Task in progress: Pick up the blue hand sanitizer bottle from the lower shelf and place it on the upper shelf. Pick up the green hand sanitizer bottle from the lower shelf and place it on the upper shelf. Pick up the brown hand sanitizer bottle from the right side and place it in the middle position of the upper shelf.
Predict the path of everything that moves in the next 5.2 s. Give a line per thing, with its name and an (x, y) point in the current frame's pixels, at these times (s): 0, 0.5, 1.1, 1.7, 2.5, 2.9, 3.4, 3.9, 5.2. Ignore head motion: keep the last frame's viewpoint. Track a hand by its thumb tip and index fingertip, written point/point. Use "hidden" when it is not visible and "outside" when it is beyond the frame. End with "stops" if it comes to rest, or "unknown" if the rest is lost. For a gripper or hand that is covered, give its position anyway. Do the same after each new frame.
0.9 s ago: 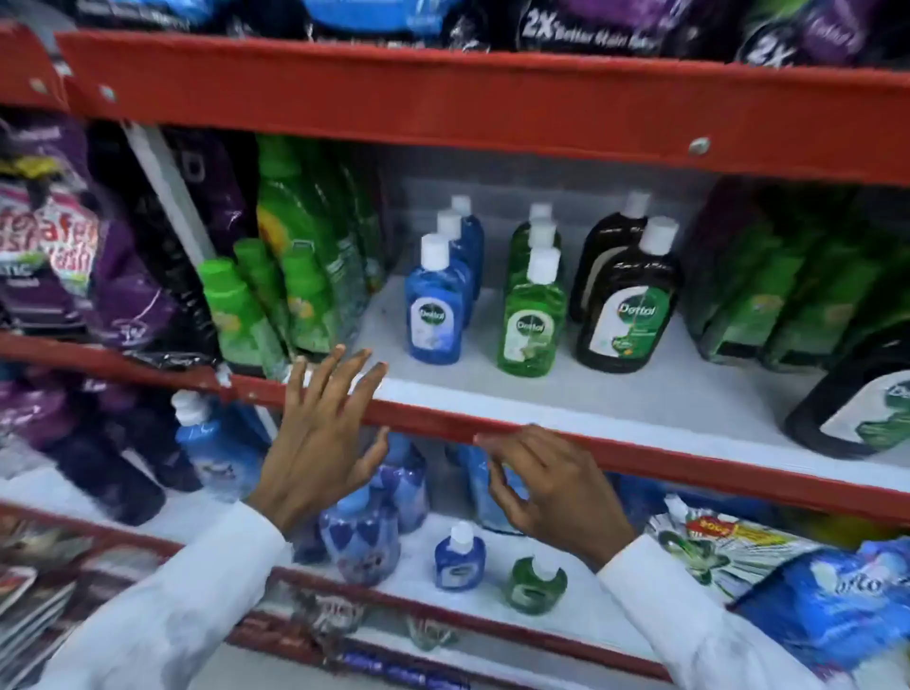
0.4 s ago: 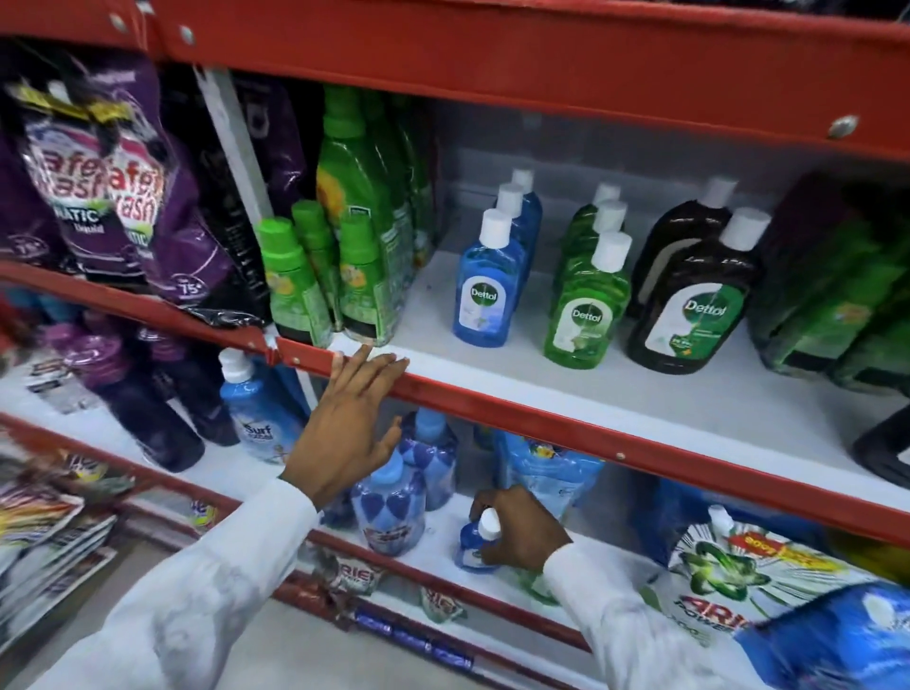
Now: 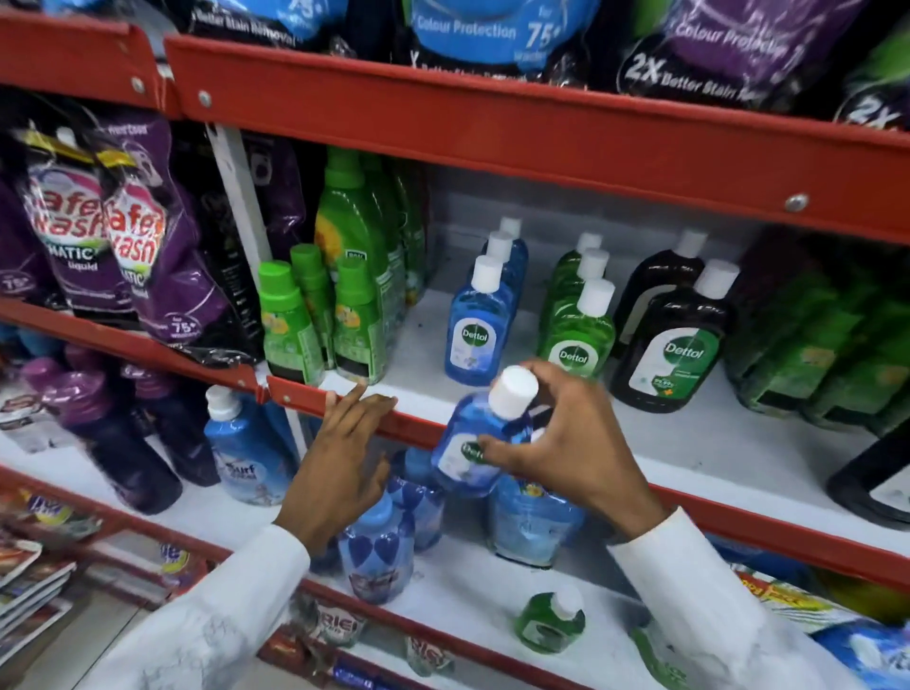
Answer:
small blue Dettol bottle: (478, 438) (453, 364) stops
small green Dettol bottle: (550, 622) (550, 622) (550, 622) (566, 581) (555, 390) stops
large brown Dettol bottle: (880, 479) (880, 479) (880, 479) (880, 479) (880, 479) (880, 479) outside (832, 419) (709, 403)
left hand: (384, 458)/(394, 401) (383, 459)/(393, 397) (473, 492)/(482, 434) (475, 486)/(483, 433) (485, 490)/(483, 434) (568, 527)/(579, 463) (613, 532)/(620, 477) (620, 531)/(624, 479) (666, 438)/(652, 401)
right hand: (483, 448)/(499, 396) (446, 361)/(463, 318) (567, 527)/(562, 503) (567, 605)/(569, 542) (548, 384)/(555, 311) (673, 426)/(723, 385) (848, 461)/outside (695, 432)/(827, 418) (692, 451)/(714, 419)

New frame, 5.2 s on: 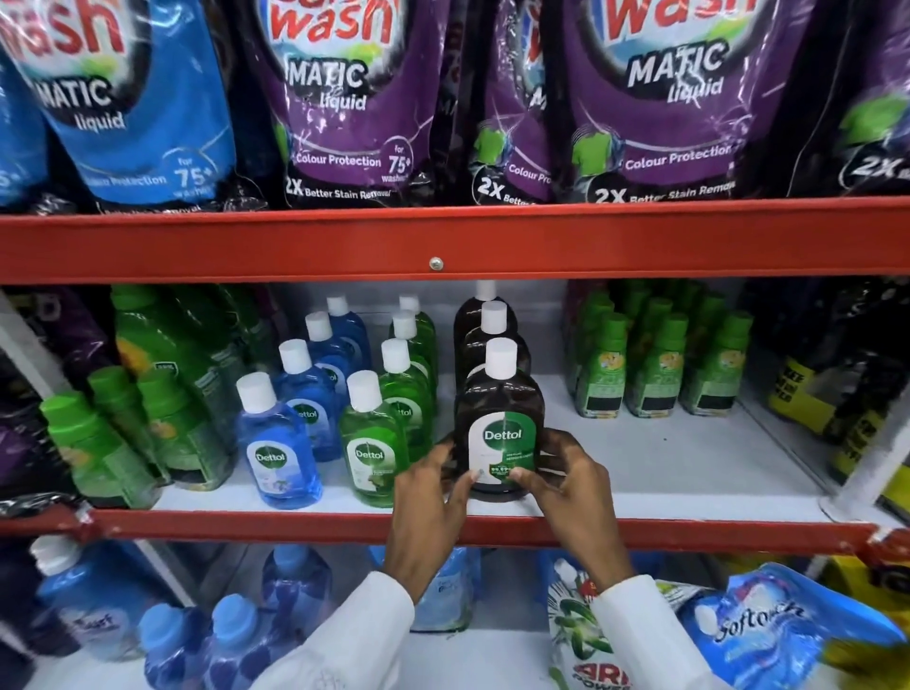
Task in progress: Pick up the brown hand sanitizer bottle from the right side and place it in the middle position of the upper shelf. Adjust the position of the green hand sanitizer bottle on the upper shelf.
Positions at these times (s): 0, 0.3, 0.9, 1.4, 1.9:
small green Dettol bottle: (374, 447) (374, 447) (374, 447) (385, 445) (399, 445)
left hand: (479, 469)/(464, 437) (483, 467)/(463, 434) (363, 500)/(360, 472) (372, 479)/(360, 446) (384, 476)/(377, 446)
right hand: (515, 473)/(529, 438) (516, 473)/(533, 437) (481, 484)/(488, 461) (408, 474)/(410, 452) (421, 474)/(422, 451)

